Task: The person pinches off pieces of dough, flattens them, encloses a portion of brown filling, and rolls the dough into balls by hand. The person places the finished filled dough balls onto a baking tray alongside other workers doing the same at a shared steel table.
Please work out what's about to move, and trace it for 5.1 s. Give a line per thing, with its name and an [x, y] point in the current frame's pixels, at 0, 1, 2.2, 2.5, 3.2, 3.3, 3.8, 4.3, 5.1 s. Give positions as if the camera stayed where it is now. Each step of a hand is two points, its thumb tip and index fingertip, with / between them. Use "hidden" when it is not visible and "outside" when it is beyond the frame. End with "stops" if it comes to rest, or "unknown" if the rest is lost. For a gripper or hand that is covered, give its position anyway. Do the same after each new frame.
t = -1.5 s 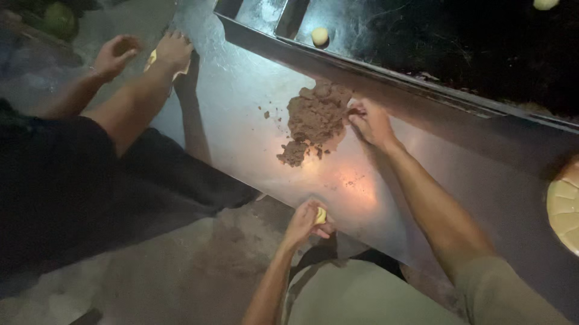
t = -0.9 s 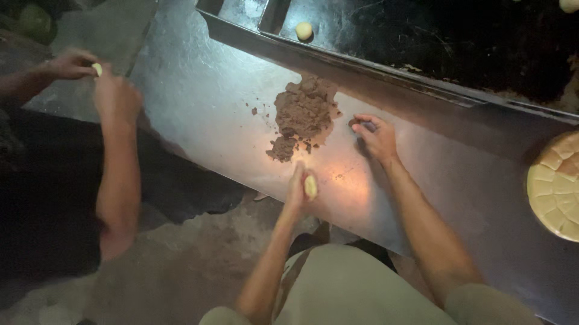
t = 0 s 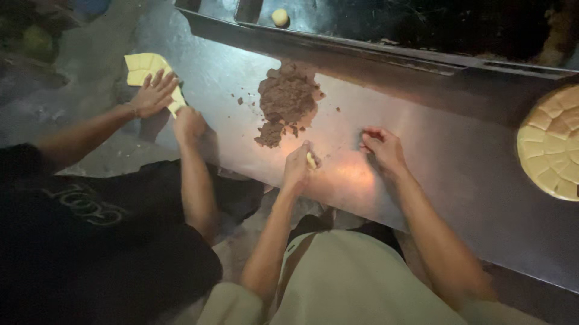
yellow dough piece / filled ball: [311, 160] [391, 148] [441, 145] [459, 164] [437, 185] [439, 185] [441, 184] [438, 179] [512, 191]
pinch of brown filling: [365, 137] [393, 149] hidden hidden hidden hidden hidden hidden hidden
left hand: [306, 143]/[314, 156] [386, 149]/[387, 138] [428, 145]/[441, 129] [446, 161]/[454, 150] [434, 188]/[440, 174] [434, 187]/[439, 175] [434, 184]/[439, 179] [434, 191]/[426, 166] [506, 198]/[507, 169]
right hand: [364, 135]/[363, 130] [409, 156]/[401, 146] [446, 145]/[450, 137] [466, 178]/[476, 164] [442, 190]/[439, 180] [447, 185]/[444, 176] [444, 189]/[440, 179] [442, 189]/[437, 179] [516, 200]/[527, 188]

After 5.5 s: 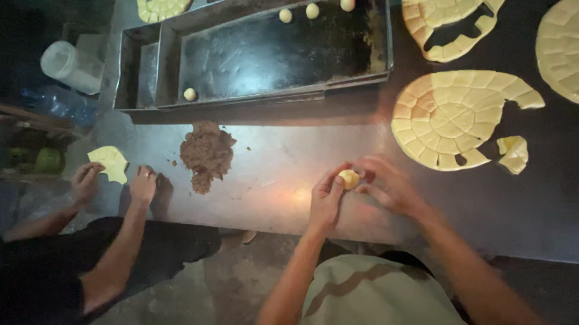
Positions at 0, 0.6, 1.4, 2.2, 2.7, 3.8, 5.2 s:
yellow dough piece / filled ball: [348, 179] [341, 170] [367, 181] [372, 187] [374, 190] hidden [363, 26]
left hand: [341, 176]/[348, 164] [337, 178]/[340, 161] [356, 176]/[369, 169] [316, 207]/[302, 185] [279, 220]/[272, 200] [288, 259]/[290, 250] [288, 235]/[290, 223]
right hand: [362, 187]/[358, 173] [352, 177]/[344, 167] [381, 188]/[373, 178] [342, 182]/[338, 158] [361, 193]/[362, 186] [360, 170]/[365, 165] [348, 50]/[372, 7]

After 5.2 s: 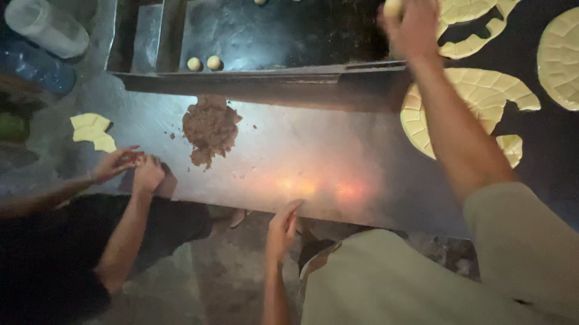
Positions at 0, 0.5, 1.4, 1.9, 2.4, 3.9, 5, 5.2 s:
yellow dough piece / filled ball: [393, 8] [378, 50] stops
yellow dough piece / filled ball: [511, 149] [511, 149] [390, 163] [376, 157] [356, 172] [258, 217] [241, 214] [234, 183]
pinch of brown filling: hidden hidden hidden hidden hidden [252, 116] [238, 139] [244, 152]
left hand: [295, 215]/[298, 204] [332, 211]/[335, 204] [397, 156]/[399, 159] [367, 151]/[375, 151] [347, 168]/[353, 165] [250, 205]/[256, 209] [223, 195]/[237, 204] [219, 174]/[231, 179]
right hand: [377, 31]/outside [520, 155]/[533, 154] [417, 192]/[415, 180] [386, 169]/[393, 144] [368, 159]/[360, 159] [246, 109]/[249, 108] [240, 138]/[237, 137] [246, 151]/[243, 147]

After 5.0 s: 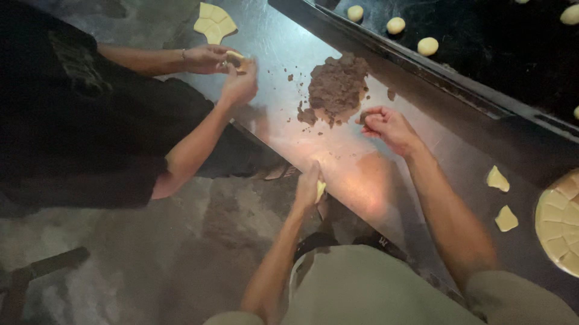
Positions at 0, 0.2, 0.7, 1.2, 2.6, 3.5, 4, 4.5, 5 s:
yellow dough piece / filled ball: [320, 190] [329, 156] [457, 171] [470, 218] hidden [497, 280] [472, 246] [486, 245] [498, 256]
small flat yellow dough piece: [506, 218] [506, 218] [506, 218] [506, 218] [506, 218] [484, 243] [471, 258] [470, 258] [410, 245]
pinch of brown filling: [364, 118] [366, 136] hidden hidden hidden hidden hidden hidden hidden
left hand: [316, 163]/[323, 178] [323, 140]/[330, 151] [446, 180]/[453, 165] [464, 215]/[472, 201] [432, 228]/[443, 214] [509, 229]/[517, 228] [468, 248]/[475, 239] [489, 249]/[497, 246] [450, 243]/[455, 220]
right hand: [368, 118]/[362, 114] [371, 137]/[367, 129] [461, 183]/[470, 167] [473, 234]/[481, 219] [441, 238]/[445, 226] [502, 293]/[496, 278] [481, 254]/[481, 248] [492, 259]/[493, 250] [507, 234]/[535, 214]

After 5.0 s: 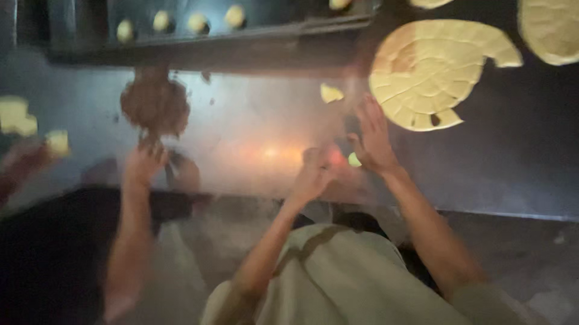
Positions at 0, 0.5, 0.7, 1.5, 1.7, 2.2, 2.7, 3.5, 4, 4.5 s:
yellow dough piece / filled ball: [355, 160] [364, 148] [368, 144] [353, 141] [366, 152] [375, 162] [376, 162] [363, 153] [364, 143] [366, 133]
small flat yellow dough piece: [289, 196] [250, 212] [249, 188] [261, 197] [278, 206] [281, 190] [262, 191] [286, 203] [273, 199] [248, 195]
left hand: [332, 169]/[324, 148] [248, 200]/[256, 192] [251, 183]/[260, 174] [258, 191]/[265, 181] [275, 193]/[281, 183] [280, 176]/[288, 170] [265, 178]/[271, 172] [281, 190]/[287, 183] [269, 188]/[275, 181] [245, 184]/[253, 176]
right hand: [349, 138]/[358, 108] [348, 156]/[350, 151] [357, 148]/[360, 142] [347, 141]/[350, 133] [366, 163]/[364, 150] [384, 169]/[380, 160] [388, 169]/[377, 160] [373, 153]/[371, 147] [354, 158]/[345, 136] [356, 142]/[362, 135]

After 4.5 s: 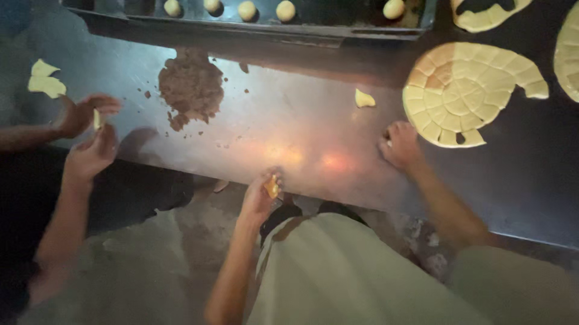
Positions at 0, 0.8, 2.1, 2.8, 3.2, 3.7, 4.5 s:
yellow dough piece / filled ball: [389, 143] [354, 143] hidden [328, 13] stops
small flat yellow dough piece: [272, 187] [278, 198] [259, 194] [240, 192] [224, 187] [231, 189] hidden
pinch of brown filling: hidden hidden hidden hidden [235, 67] [245, 89] hidden
left hand: [268, 176]/[275, 170] [274, 194]/[277, 186] [248, 181]/[262, 186] [231, 173]/[242, 185] [208, 187]/[223, 182] [224, 182]/[234, 177] [263, 146]/[273, 144]
right hand: [379, 149]/[385, 144] [367, 122]/[371, 113] unknown

